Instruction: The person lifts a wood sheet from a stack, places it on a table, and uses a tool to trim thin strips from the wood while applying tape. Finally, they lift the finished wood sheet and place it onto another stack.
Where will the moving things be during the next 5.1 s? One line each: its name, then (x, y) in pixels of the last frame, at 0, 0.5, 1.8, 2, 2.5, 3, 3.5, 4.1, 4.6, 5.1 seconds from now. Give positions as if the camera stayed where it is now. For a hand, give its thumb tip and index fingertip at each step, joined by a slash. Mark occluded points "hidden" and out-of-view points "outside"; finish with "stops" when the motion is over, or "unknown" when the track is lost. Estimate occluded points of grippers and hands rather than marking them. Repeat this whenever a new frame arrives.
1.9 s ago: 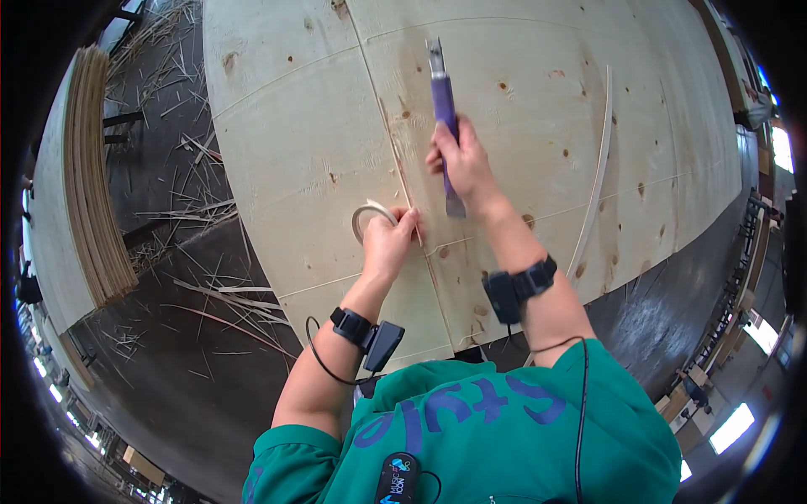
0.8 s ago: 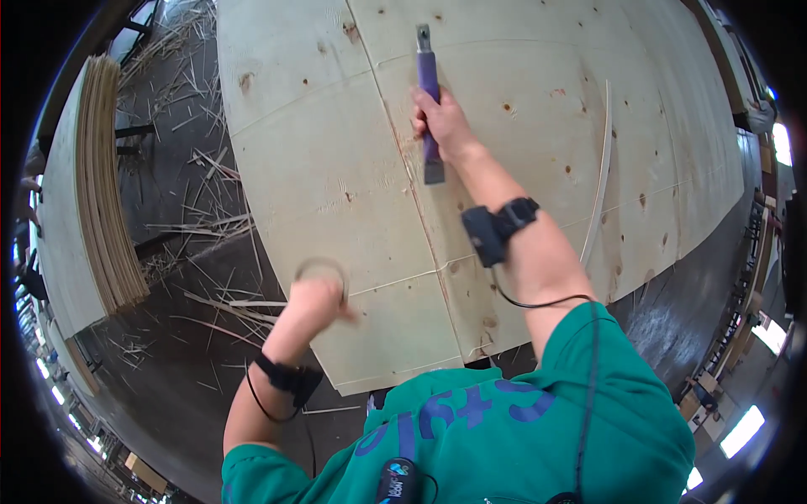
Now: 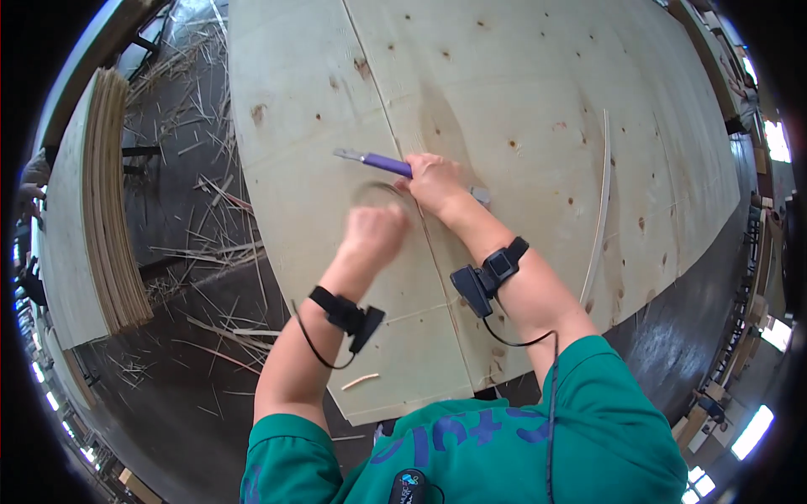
purple-handled trimming knife: (409, 170) (576, 322) (694, 276) (701, 202) (638, 93) (640, 105) (649, 127) (659, 168) (667, 214) (675, 266)
roll of tape: (378, 205) (351, 364) (600, 221) (607, 194) (611, 210) (612, 207) (613, 208) (611, 202) (609, 198) (605, 239)
long wood veneer strip: (604, 208) (586, 277) (651, 187) (644, 163) (633, 167) stops
left hand: (405, 224)/(391, 222) (366, 382)/(373, 364) (610, 222)/(608, 204) (616, 190)/(613, 176) (613, 208)/(614, 190) (614, 206)/(614, 187) (615, 205)/(615, 186) (614, 200)/(615, 183) (612, 196)/(613, 179) (610, 233)/(610, 216)
right hand: (400, 170)/(413, 162) (566, 310)/(576, 312) (691, 277)/(693, 272) (700, 202)/(701, 196) (640, 95)/(639, 96) (641, 108)/(641, 108) (649, 130)/(650, 131) (660, 171)/(659, 170) (668, 218)/(668, 215) (675, 270)/(677, 266)

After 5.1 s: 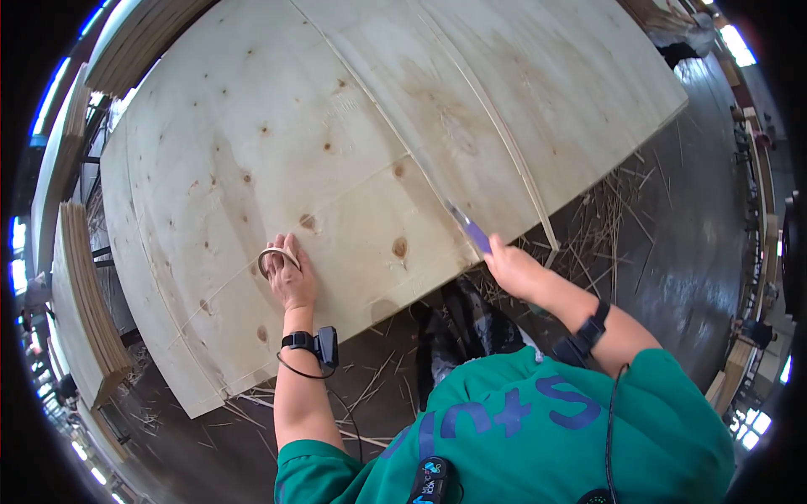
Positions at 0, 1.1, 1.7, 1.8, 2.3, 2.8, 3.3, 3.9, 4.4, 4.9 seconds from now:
purple-handled trimming knife: (487, 247) (616, 149) (408, 119) (399, 117) (397, 112) (416, 152) (451, 206) (495, 275) (484, 255) (381, 240)
roll of tape: (280, 263) (257, 247) (286, 155) (288, 153) (295, 234) (293, 240) (290, 245) (288, 244) (258, 287) (260, 286)
thin wood sliver: (410, 151) (582, 158) hidden hidden hidden hidden hidden hidden hidden hidden
left hand: (296, 252)/(284, 235) (275, 226)/(260, 214) (308, 143)/(297, 131) (307, 142)/(296, 130) (316, 221)/(306, 203) unknown
right hand: (485, 255)/(494, 245) (592, 139)/(596, 149) (405, 122)/(409, 111) (395, 120)/(401, 112) (395, 120)/(405, 116) (414, 158)/(425, 152) (451, 215)/(461, 210) (492, 284)/(501, 276) (483, 273)/(477, 254) (379, 236)/(383, 228)

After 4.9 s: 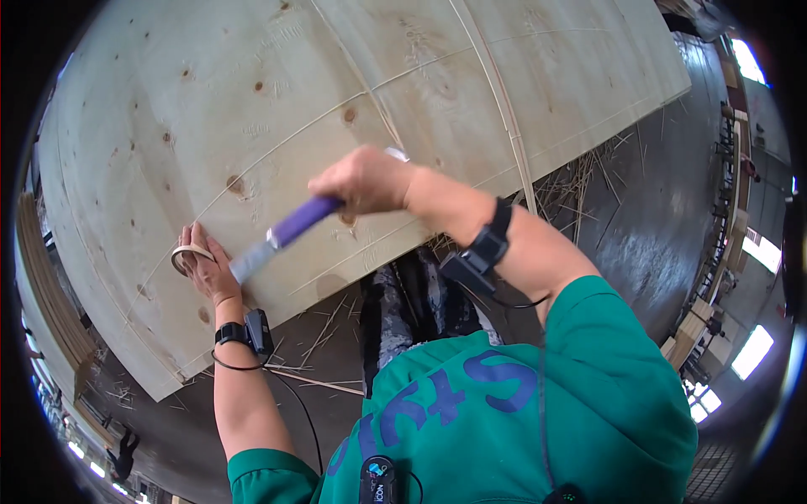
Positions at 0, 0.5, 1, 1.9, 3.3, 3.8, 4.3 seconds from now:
purple-handled trimming knife: (325, 203) (370, 89) (573, 122) (439, 247) (473, 100) (450, 154) (513, 200)
roll of tape: (193, 261) (194, 257) (193, 259) (364, 220) (337, 210) (342, 217) (396, 177)
thin wood sliver: (391, 129) (409, 160) (559, 187) hidden hidden hidden hidden
left hand: (209, 240)/(195, 224) (210, 237)/(196, 222) (209, 239)/(195, 223) (410, 229)/(419, 201) (366, 216)/(381, 195) (379, 214)/(387, 191) (430, 211)/(430, 192)
right hand: (323, 198)/(328, 188) (356, 96)/(380, 86) (548, 120)/(552, 126) (435, 263)/(446, 227) (456, 95)/(478, 99) (442, 149)/(462, 142) (514, 194)/(497, 178)

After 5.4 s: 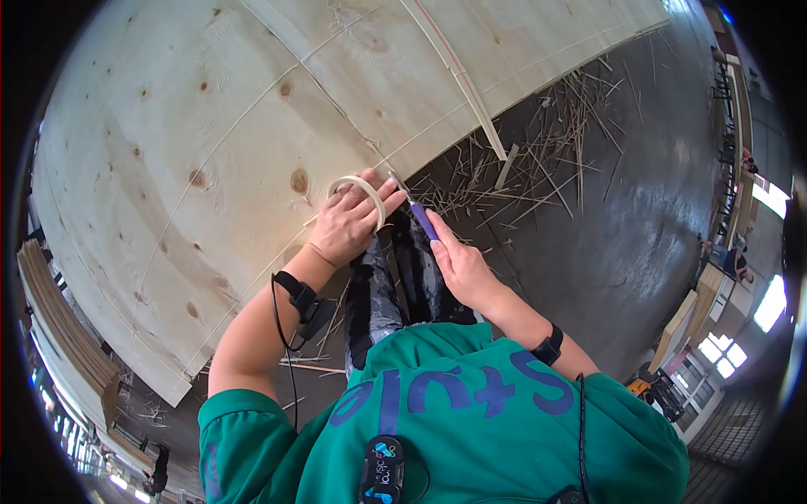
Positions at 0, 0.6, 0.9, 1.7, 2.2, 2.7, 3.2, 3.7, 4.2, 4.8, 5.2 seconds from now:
purple-handled trimming knife: (434, 236) (534, 197) (467, 151) (472, 76) (505, 114) outside (386, 15) (494, 133) (382, 18) (399, 144) (400, 158)
roll of tape: (357, 203) (464, 238) (278, 135) (217, 173) (290, 55) outside outside outside outside (276, 121) (307, 132)
long wood veneer strip: (455, 66) (455, 66) (455, 66) outside outside outside outside outside outside outside outside
thin wood sliver: hidden hidden hidden hidden hidden hidden hidden (431, 57) (362, 16) (364, 129) (372, 143)
left hand: (377, 216)/(399, 190) (464, 246)/(489, 230) (314, 140)/(311, 113) (237, 155)/(228, 139) (328, 57)/(319, 39) outside outside outside outside (302, 123)/(310, 96) (327, 148)/(345, 115)
right hand: (439, 245)/(437, 210) (522, 192)/(530, 158) (453, 156)/(460, 118) (459, 80)/(470, 66) (483, 108)/(484, 95) (369, 4)/outside (387, 26)/(398, 19) (478, 129)/(486, 117) (363, 26)/(379, 31) (381, 146)/(394, 150) (381, 156)/(394, 150)

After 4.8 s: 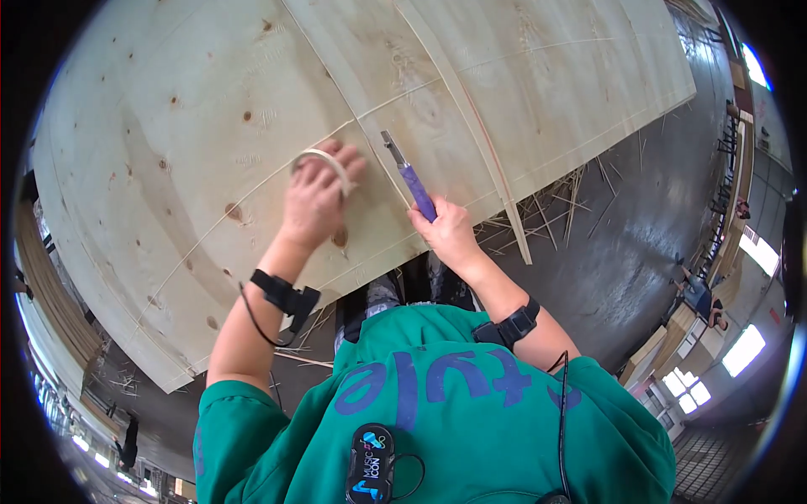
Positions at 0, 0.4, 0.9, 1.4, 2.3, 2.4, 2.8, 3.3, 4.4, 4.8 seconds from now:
purple-handled trimming knife: (429, 213) (427, 224) (423, 198) (437, 193) (441, 147) (439, 162) (514, 237) (576, 218) outside hidden
roll of tape: (320, 173) (347, 186) (343, 185) (346, 189) (368, 216) (366, 203) (288, 136) (410, 118) outside outside
long wood veneer strip: (470, 116) (470, 116) (470, 116) (470, 116) (470, 116) (470, 116) (470, 116) (590, 99) outside outside
thin wood sliver: (398, 189) (403, 203) (405, 207) (405, 207) hidden hidden hidden hidden hidden hidden
left hand: (344, 179)/(357, 156) (363, 203)/(386, 178) (359, 207)/(387, 182) (374, 211)/(391, 185) (386, 230)/(376, 226) (375, 194)/(389, 204) (248, 116)/(302, 92) (437, 110)/(424, 82) outside outside
right hand: (414, 213)/(423, 215) (412, 220)/(422, 214) (403, 201)/(421, 196) (409, 199)/(424, 189) (410, 168)/(430, 153) (416, 177)/(431, 160) (490, 239)/(493, 224) (570, 222)/(568, 213) outside unknown

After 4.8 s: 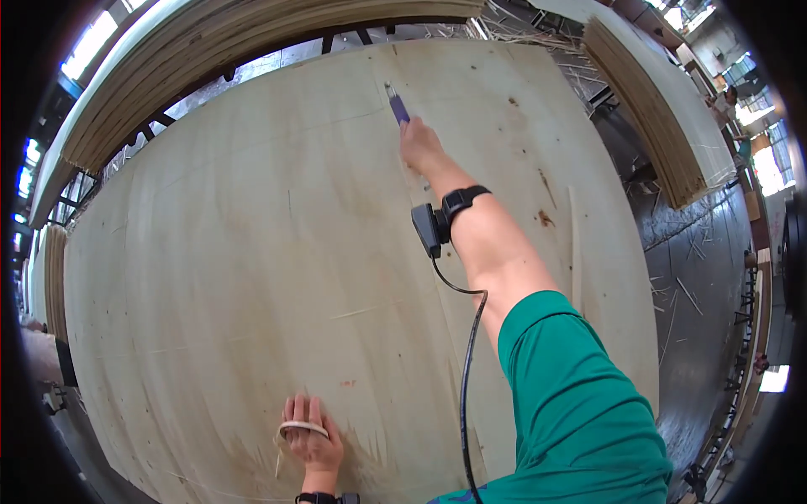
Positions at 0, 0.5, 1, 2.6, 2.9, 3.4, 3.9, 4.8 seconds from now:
purple-handled trimming knife: (405, 122) (396, 99) (395, 109) (437, 227) (448, 267) (461, 320) (475, 372) (485, 418)
roll of tape: (303, 435) (304, 437) (304, 437) (302, 424) (301, 420) (300, 418) (296, 411) (337, 497)
left hand: (326, 421)/(314, 400) (325, 426)/(313, 402) (325, 425)/(314, 402) (325, 409)/(314, 388) (323, 406)/(313, 386) (322, 404)/(312, 385) (318, 397)/(309, 378) (355, 486)/(351, 473)
right hand: (402, 121)/(413, 128) (393, 107)/(400, 104) (400, 118)/(406, 109) (437, 242)/(448, 232) (447, 277)/(459, 272) (457, 325)/(469, 321) (473, 382)/(482, 375) (480, 426)/(491, 415)

